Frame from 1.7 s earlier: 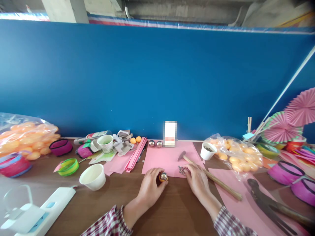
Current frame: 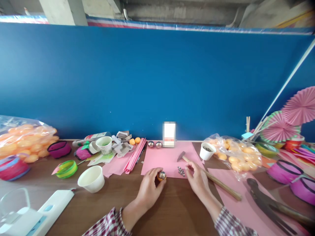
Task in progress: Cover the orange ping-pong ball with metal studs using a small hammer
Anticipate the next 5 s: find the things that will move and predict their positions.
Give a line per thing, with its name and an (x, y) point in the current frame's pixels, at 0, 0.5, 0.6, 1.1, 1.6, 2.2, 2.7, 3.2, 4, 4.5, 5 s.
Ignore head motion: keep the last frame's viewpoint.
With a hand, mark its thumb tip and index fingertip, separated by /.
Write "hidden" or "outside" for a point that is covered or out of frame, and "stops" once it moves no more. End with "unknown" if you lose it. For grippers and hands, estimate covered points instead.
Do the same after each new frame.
orange ping-pong ball partly covered with metal studs: (161, 175) (162, 176) (162, 176) (162, 176) (162, 176) (162, 176) (161, 175) (162, 175) (162, 176) (162, 177) (167, 179)
left hand: (163, 180)/(163, 170) (163, 179)/(164, 170) (163, 179)/(163, 170) (162, 179)/(163, 170) (163, 179)/(163, 170) (163, 179)/(163, 170) (163, 176)/(163, 168) (164, 177)/(165, 173) (165, 178)/(164, 173) (165, 179)/(165, 172) (169, 183)/(170, 171)

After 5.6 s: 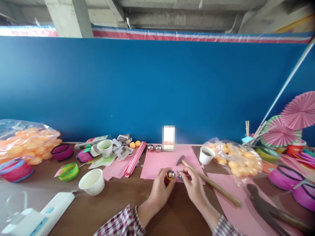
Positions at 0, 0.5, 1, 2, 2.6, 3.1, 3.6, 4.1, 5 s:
right hand: (182, 172)/(180, 173) (178, 174)/(177, 176) (177, 175)/(176, 177) stops

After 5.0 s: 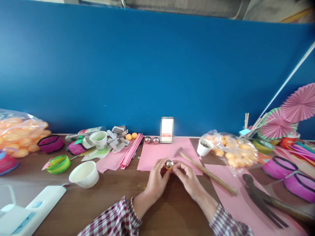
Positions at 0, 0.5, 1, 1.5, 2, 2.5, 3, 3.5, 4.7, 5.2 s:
right hand: (175, 167)/(173, 171) (174, 168)/(174, 171) (175, 168)/(174, 171) (174, 168)/(174, 171) (174, 168)/(173, 171) (173, 168)/(174, 171) (174, 169)/(172, 164) (175, 168)/(174, 164) (174, 169)/(172, 161) (184, 164)/(180, 162)

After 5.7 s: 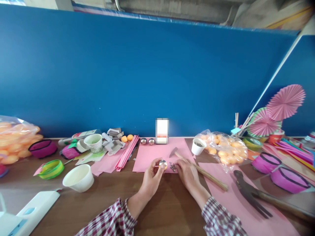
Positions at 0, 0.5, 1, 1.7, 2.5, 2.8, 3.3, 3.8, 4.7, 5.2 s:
right hand: (179, 165)/(176, 168) (179, 164)/(176, 164) (177, 162)/(175, 162) (169, 167)/(168, 170) (168, 167)/(167, 170) (168, 168)/(167, 171) (167, 168)/(167, 171) (167, 169)/(168, 171) (168, 169)/(172, 169) (168, 169)/(172, 169)

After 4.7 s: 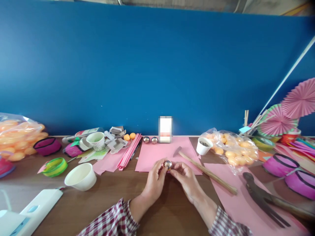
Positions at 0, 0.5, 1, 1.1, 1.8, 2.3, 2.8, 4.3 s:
orange ping-pong ball partly covered with metal studs: (168, 165) (168, 165) (169, 165) (169, 165) (170, 167) (170, 167) (170, 168) (152, 163)
left hand: (167, 166)/(168, 159) (167, 167)/(169, 159) (168, 167)/(170, 160) (167, 167)/(169, 159) (167, 164)/(168, 157) (172, 170)/(172, 163) (166, 165)/(172, 164) (157, 163)/(156, 159)
right hand: (172, 170)/(176, 170) (172, 170)/(176, 170) (173, 169)/(175, 169) (172, 169)/(174, 167) (170, 171)/(170, 164) (173, 172)/(171, 161) (172, 171)/(171, 162) (199, 163)/(195, 161)

